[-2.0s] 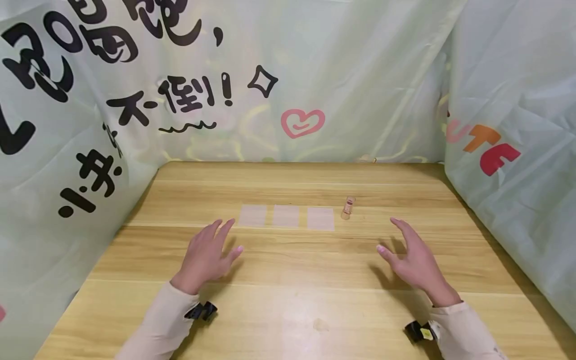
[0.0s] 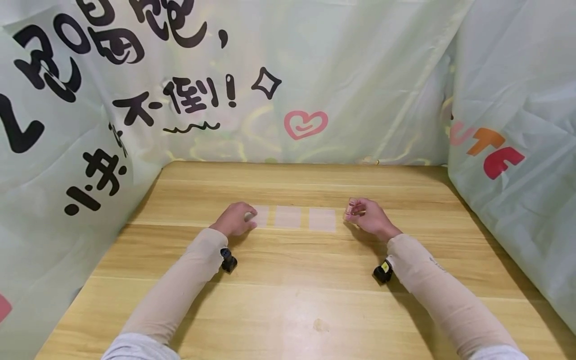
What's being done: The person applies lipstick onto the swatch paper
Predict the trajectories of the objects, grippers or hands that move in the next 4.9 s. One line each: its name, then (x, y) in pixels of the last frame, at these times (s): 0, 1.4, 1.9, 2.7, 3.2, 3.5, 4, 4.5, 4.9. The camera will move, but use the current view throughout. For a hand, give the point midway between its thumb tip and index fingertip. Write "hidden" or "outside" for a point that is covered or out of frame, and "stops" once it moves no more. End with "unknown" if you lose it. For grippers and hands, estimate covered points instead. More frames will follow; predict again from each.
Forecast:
red lipstick tube: (348, 213) (349, 205) (351, 196) (349, 198) (343, 204) (339, 211) (328, 221) (320, 234) (314, 240)
clear lipstick cap: (351, 205) (352, 195) (354, 186) (350, 188) (339, 195) (334, 203) (319, 215) (309, 232) (302, 240)
left hand: (261, 220) (261, 220) (262, 221) (267, 214) (279, 210) (283, 212) (291, 219) (302, 230) (308, 241)
right hand: (353, 214) (354, 207) (355, 201) (352, 203) (346, 208) (341, 212) (334, 223) (324, 236) (317, 242)

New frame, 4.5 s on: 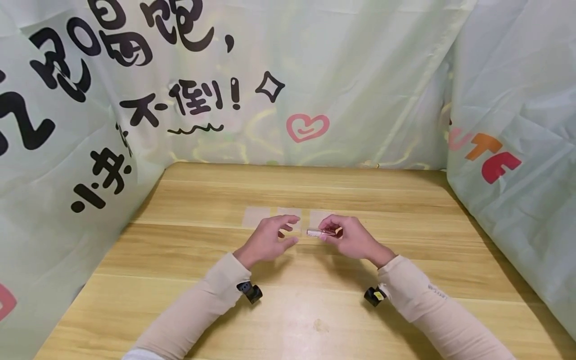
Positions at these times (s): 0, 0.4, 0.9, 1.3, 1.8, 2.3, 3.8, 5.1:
red lipstick tube: (321, 234) (315, 240) (313, 241) (313, 242) (313, 244) (315, 244) (327, 233) (328, 229)
clear lipstick cap: (311, 232) (303, 240) (300, 240) (299, 241) (299, 244) (298, 244) (294, 238) (294, 247)
left hand: (304, 230) (309, 241) (310, 247) (309, 247) (310, 250) (310, 249) (301, 241) (305, 251)
right hand: (324, 236) (318, 242) (315, 245) (315, 246) (315, 248) (317, 248) (331, 237) (333, 231)

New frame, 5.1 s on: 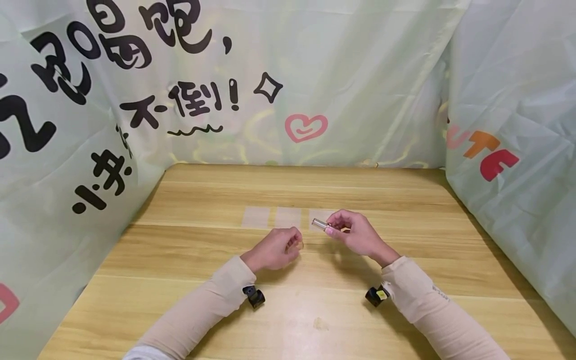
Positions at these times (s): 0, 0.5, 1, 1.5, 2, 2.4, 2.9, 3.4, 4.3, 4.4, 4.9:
red lipstick tube: (327, 228) (327, 227) (327, 228) (325, 226) (319, 222) (315, 218) (312, 215) (311, 216) stops
left hand: (305, 250) (302, 253) (303, 252) (305, 248) (307, 233) (308, 222) (306, 209) stops
right hand: (331, 230) (331, 229) (332, 229) (330, 229) (324, 224) (319, 219) (315, 217) (314, 218) (309, 219) stops

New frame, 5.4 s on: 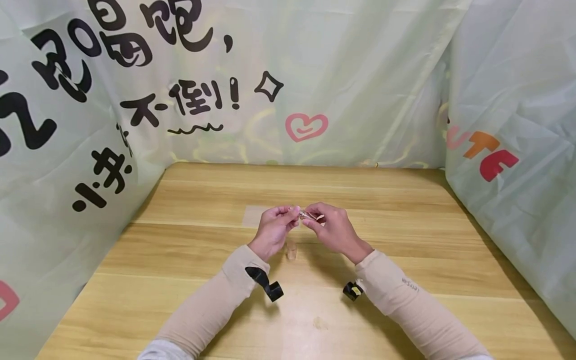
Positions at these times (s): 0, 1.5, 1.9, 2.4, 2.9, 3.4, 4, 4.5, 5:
red lipstick tube: (307, 215) (302, 214) (302, 213) (302, 212) (300, 213) (298, 210) (297, 208) (298, 202) (293, 202)
left hand: (301, 210) (303, 210) (302, 209) (302, 209) (301, 209) (300, 207) (297, 206) (283, 208) (270, 212)
right hand: (308, 218) (310, 215) (314, 210) (315, 210) (314, 210) (310, 210) (306, 209) (305, 203) (300, 204)

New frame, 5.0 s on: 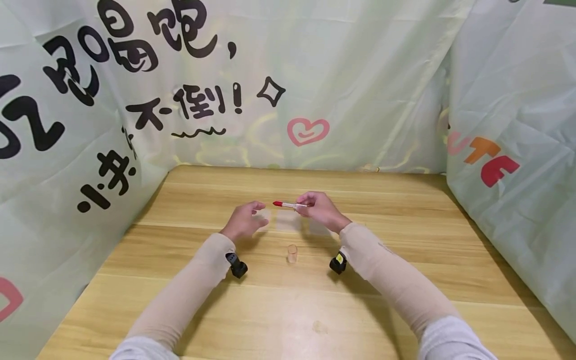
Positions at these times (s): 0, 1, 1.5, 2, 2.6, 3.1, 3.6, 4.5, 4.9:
red lipstick tube: (293, 205) (283, 209) (280, 207) (276, 207) (275, 207) (274, 207) (274, 207) (273, 211) (272, 213)
left hand: (271, 214) (260, 221) stops
right hand: (301, 207) (290, 210) (285, 209) (282, 207) (279, 208) (278, 209) stops

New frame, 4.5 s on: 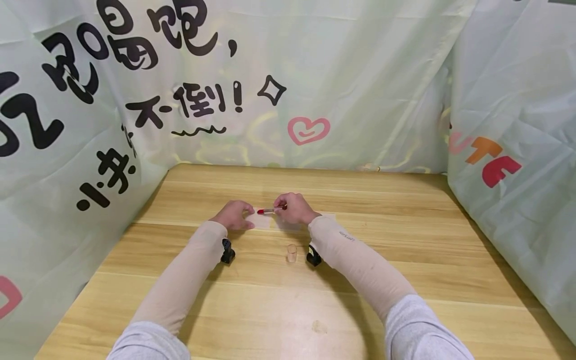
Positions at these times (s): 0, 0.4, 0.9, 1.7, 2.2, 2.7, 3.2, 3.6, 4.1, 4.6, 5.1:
red lipstick tube: (274, 210) (273, 212) (273, 213) (272, 216) (272, 219) (271, 221) (271, 221) (273, 220) (278, 215) (289, 213) (300, 213)
left hand: (258, 221) (258, 220) (258, 221) (256, 220) (256, 219) (256, 220) (256, 220) (256, 220) (259, 218) (271, 215) (283, 218)
right hand: (278, 210) (278, 212) (278, 215) (277, 219) (277, 221) (276, 224) (277, 224) (279, 222) (286, 217) (297, 214) (307, 213)

